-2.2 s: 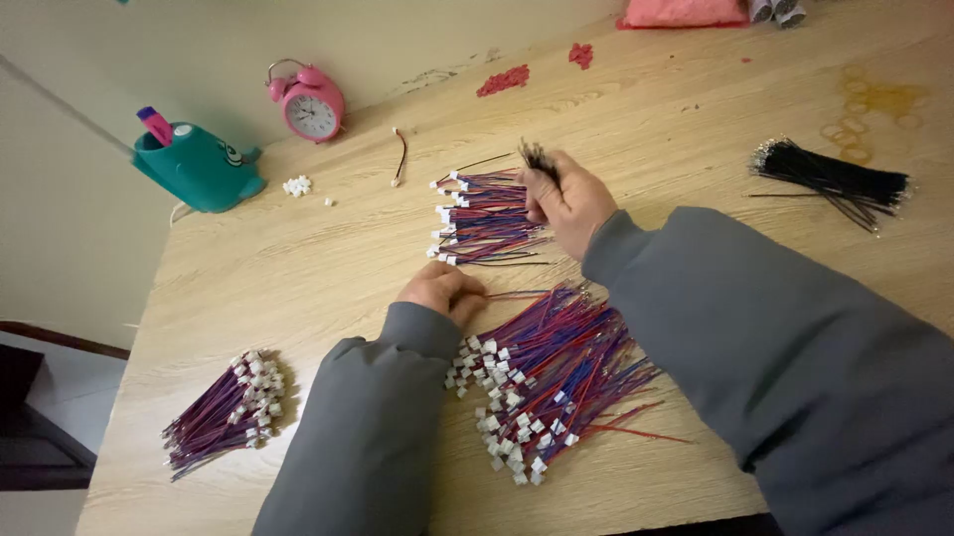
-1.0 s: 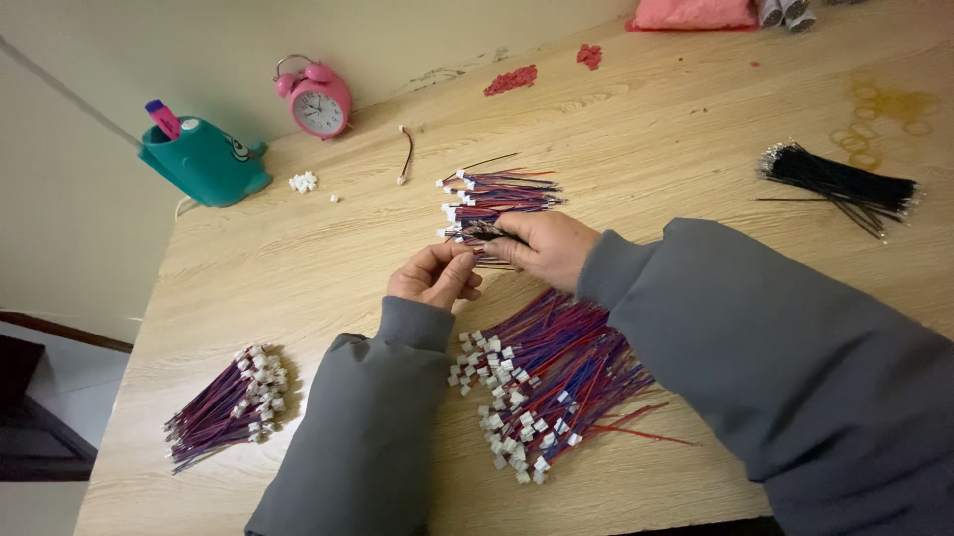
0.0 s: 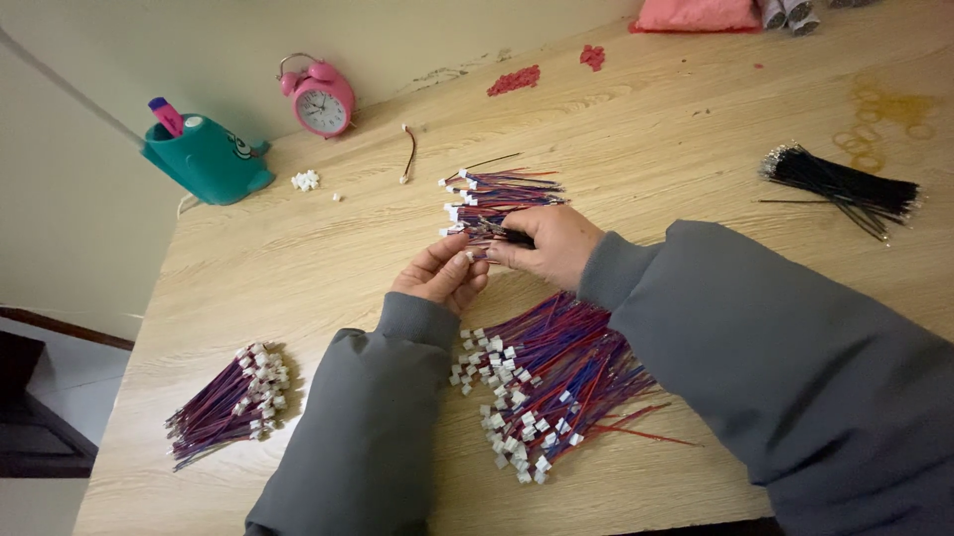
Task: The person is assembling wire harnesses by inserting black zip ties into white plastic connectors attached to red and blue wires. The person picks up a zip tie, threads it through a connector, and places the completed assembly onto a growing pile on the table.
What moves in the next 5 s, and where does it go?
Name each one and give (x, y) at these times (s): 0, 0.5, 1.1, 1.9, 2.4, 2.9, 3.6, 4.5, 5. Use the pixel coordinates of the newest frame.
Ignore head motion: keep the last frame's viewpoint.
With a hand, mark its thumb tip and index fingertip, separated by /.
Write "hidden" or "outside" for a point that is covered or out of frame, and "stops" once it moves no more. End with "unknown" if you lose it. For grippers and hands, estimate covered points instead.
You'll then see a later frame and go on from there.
bundle of black wires: (513, 237) (507, 244) (509, 249) (509, 234) (509, 232) (514, 232) (513, 233) (568, 142) (588, 136)
white connector with red and blue wires: (489, 258) (491, 262) (493, 265) (504, 267) (505, 267) (490, 258) (490, 258) (502, 264) (502, 264)
left hand: (464, 258)/(464, 240) (468, 254)/(467, 243) (473, 255)/(470, 245) (467, 252)/(469, 247) (470, 254)/(471, 250) (463, 255)/(466, 244) (471, 256)/(472, 247) (435, 248)/(433, 238) (454, 312)/(449, 279)
right hand: (487, 253)/(500, 247) (488, 263)/(503, 262) (491, 265)/(508, 264) (490, 239)/(500, 249) (487, 239)/(497, 242) (494, 256)/(502, 245) (490, 247)/(503, 247) (545, 141)/(543, 165) (565, 138)/(559, 155)

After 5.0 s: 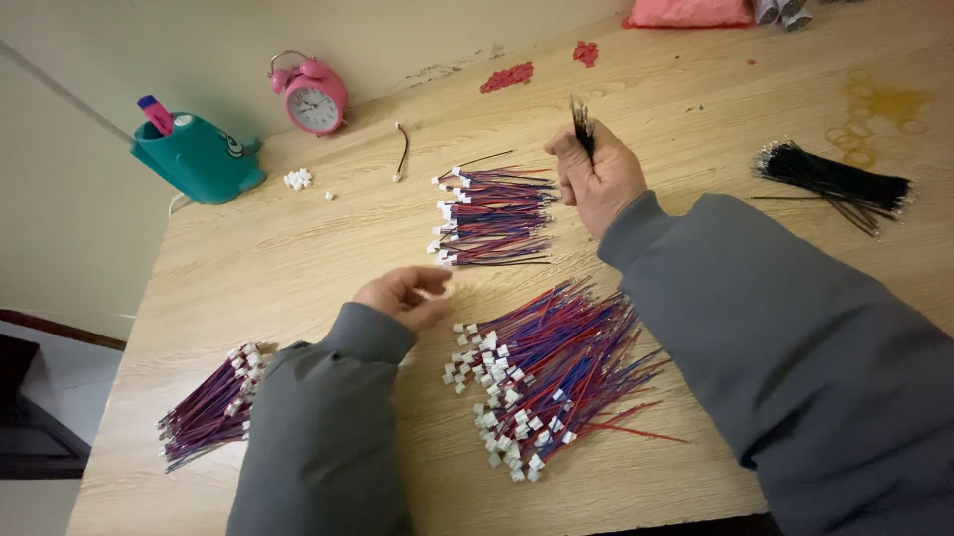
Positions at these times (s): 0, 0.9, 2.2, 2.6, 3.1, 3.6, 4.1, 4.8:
bundle of black wires: (583, 131) (568, 166) (506, 242) (509, 226) (499, 256) (507, 237) stops
white connector with red and blue wires: hidden hidden (510, 302) (508, 297) (497, 281) (500, 270) (496, 267) (487, 262)
left hand: (450, 308)/(445, 275) (466, 336)/(467, 313) (465, 307)/(467, 296) (466, 294)/(470, 282) (453, 273)/(455, 262) (462, 263)/(462, 252) (473, 260)/(472, 256) (463, 253)/(471, 249)
right hand: (560, 133)/(554, 150) (535, 161)/(531, 169) (486, 246)/(495, 256) (491, 234)/(494, 225) (486, 272)/(495, 269) (482, 248)/(490, 246) stops

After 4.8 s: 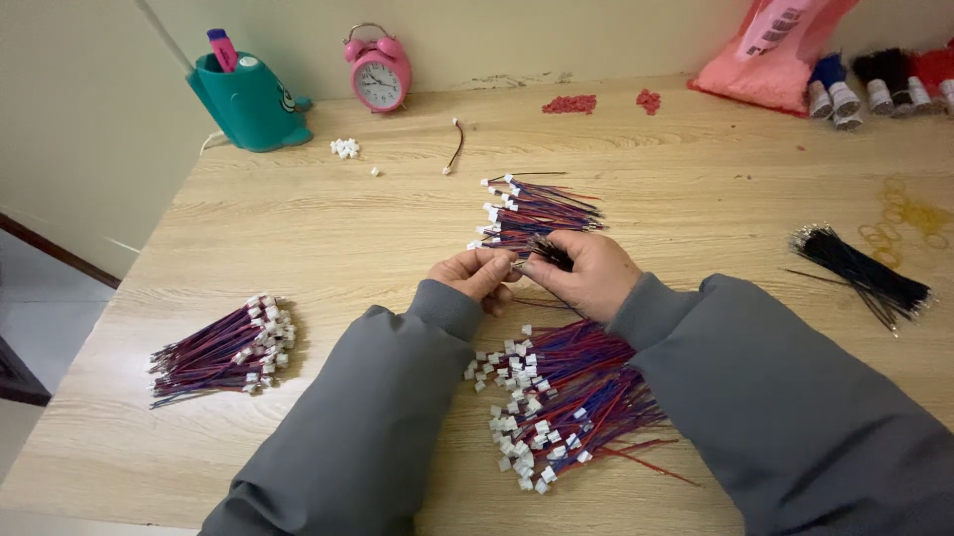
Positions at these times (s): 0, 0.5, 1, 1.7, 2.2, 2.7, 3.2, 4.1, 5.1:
bundle of black wires: (553, 255) (552, 257) (551, 259) (548, 262) (592, 207) (562, 237) (553, 225) (548, 242) (538, 254)
white connector with red and blue wires: (547, 304) (547, 304) (547, 304) (547, 304) (547, 304) (547, 304) (541, 286) (527, 260) (525, 268)
left hand: (505, 260)/(511, 258) (504, 261)/(509, 257) (503, 259)/(511, 255) (511, 262)/(515, 258) (489, 245)/(491, 242) (507, 288)/(508, 267) (508, 279)/(511, 272) (508, 257)/(515, 251) (508, 263)/(513, 256)
right hand: (527, 267)/(534, 263) (528, 266)/(539, 264) (527, 266)/(543, 265) (527, 271)/(541, 271) (574, 214)/(573, 224) (544, 241)/(547, 249) (526, 244)/(542, 244) (524, 257)/(528, 256) (521, 262)/(532, 263)

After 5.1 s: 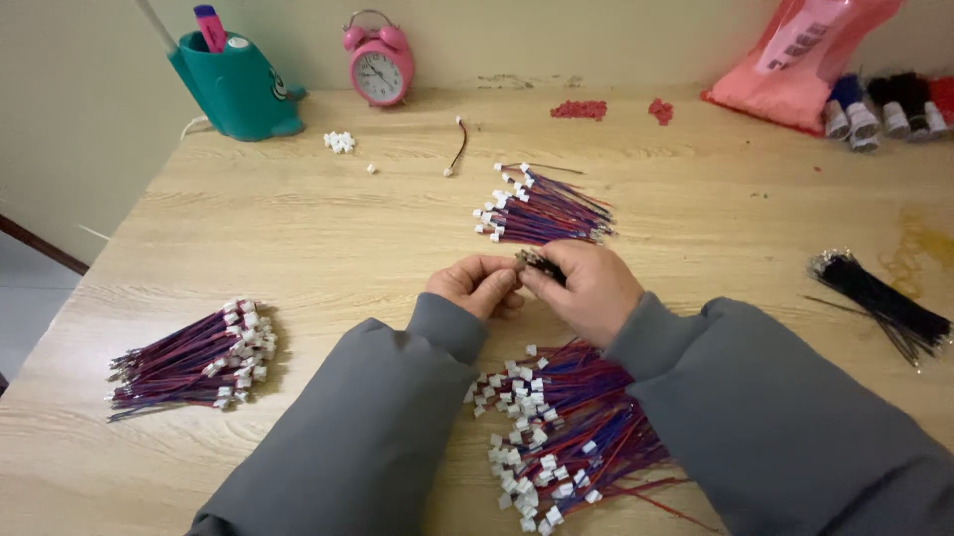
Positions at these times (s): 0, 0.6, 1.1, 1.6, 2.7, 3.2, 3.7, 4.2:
bundle of black wires: (546, 268) (602, 201) (572, 225) (562, 229) (548, 266) (550, 265) (549, 260) (551, 258)
white connector with red and blue wires: hidden hidden (568, 348) (563, 346) (544, 296) (538, 292) (531, 278) (536, 277)
left hand: (510, 274)/(515, 267) (537, 347)/(539, 308) (546, 366)/(550, 343) (538, 359)/(540, 347) (508, 280)/(503, 274) (505, 276)/(503, 273) (495, 276)/(497, 259) (496, 278)/(497, 260)
right hand: (527, 276)/(538, 278) (580, 209)/(588, 224) (562, 230)/(571, 239) (552, 235)/(564, 248) (537, 278)/(524, 267) (536, 284)/(530, 264) (535, 276)/(529, 262) (537, 269)/(541, 263)

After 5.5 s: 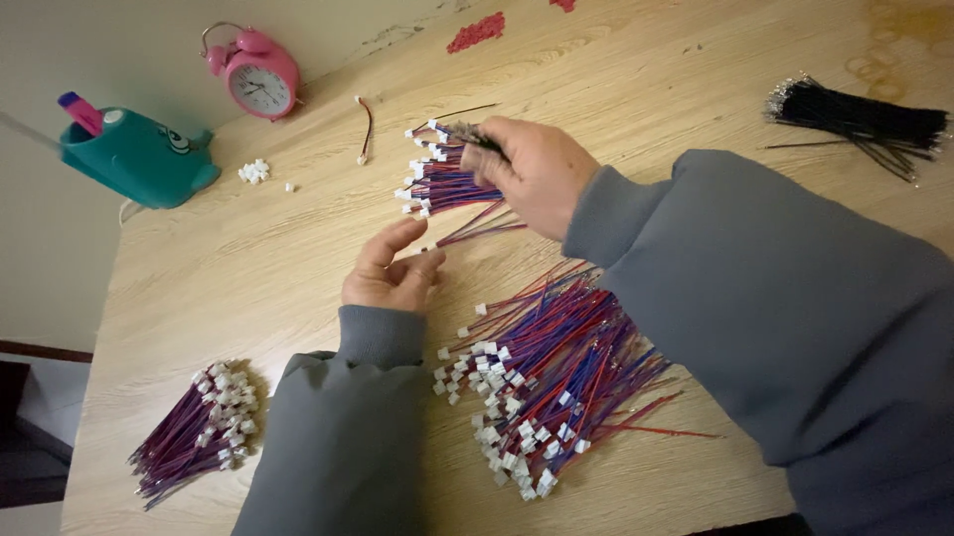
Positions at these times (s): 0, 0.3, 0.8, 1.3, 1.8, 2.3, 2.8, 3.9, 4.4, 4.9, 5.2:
bundle of black wires: (481, 140) (469, 164) (472, 208) (471, 205) (473, 224) (471, 224) (473, 216) (469, 213) (466, 211) (464, 219) (463, 224)
white connector with red and blue wires: (520, 295) (520, 295) (513, 290) (511, 290) (495, 263) (492, 261) (459, 248) stops
left hand: (443, 253)/(425, 226) (483, 313)/(480, 281) (466, 292)/(472, 282) (473, 294)/(474, 281) (450, 257)/(444, 245) (442, 255)/(442, 248) (432, 252)/(431, 235) (430, 253)/(432, 236) (431, 251)/(431, 236) stops
right hand: (460, 153)/(475, 171) (458, 177)/(470, 181) (458, 219)/(461, 220) (463, 216)/(462, 218) (466, 239)/(456, 231) (459, 241)/(459, 231) (461, 242)/(473, 230) (457, 233)/(465, 222) (459, 230)/(463, 220) (456, 241)/(458, 228) (455, 244)/(459, 230)

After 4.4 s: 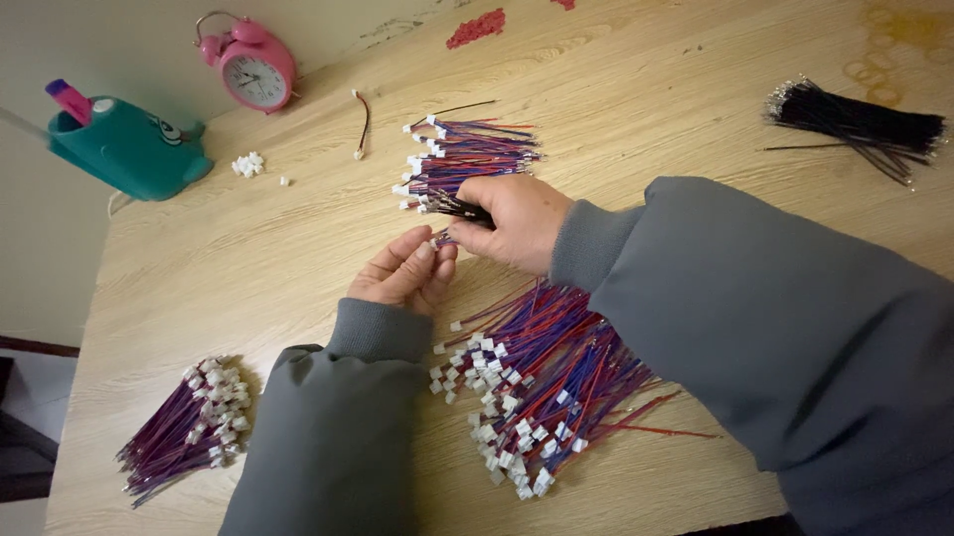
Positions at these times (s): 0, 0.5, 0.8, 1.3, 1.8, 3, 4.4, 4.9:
bundle of black wires: (465, 210) (463, 218) (462, 223) (461, 219) (453, 205) (462, 239) (465, 227) (468, 222)
white connector with red and blue wires: (495, 307) (495, 307) (495, 307) (495, 307) (495, 307) (480, 277) (465, 262) (457, 256)
left hand: (428, 250)/(428, 235) (431, 250)/(431, 236) (435, 250)/(434, 238) (430, 247)/(432, 235) (434, 247)/(431, 234) (446, 291)/(446, 278) (434, 258)/(434, 251) (433, 254)/(437, 243)
right hand: (457, 230)/(461, 219) (454, 240)/(456, 228) (453, 243)/(457, 230) (453, 240)/(460, 227) (444, 213)/(453, 226) (460, 248)/(468, 250) (456, 253)/(458, 237) (456, 245)/(464, 234)

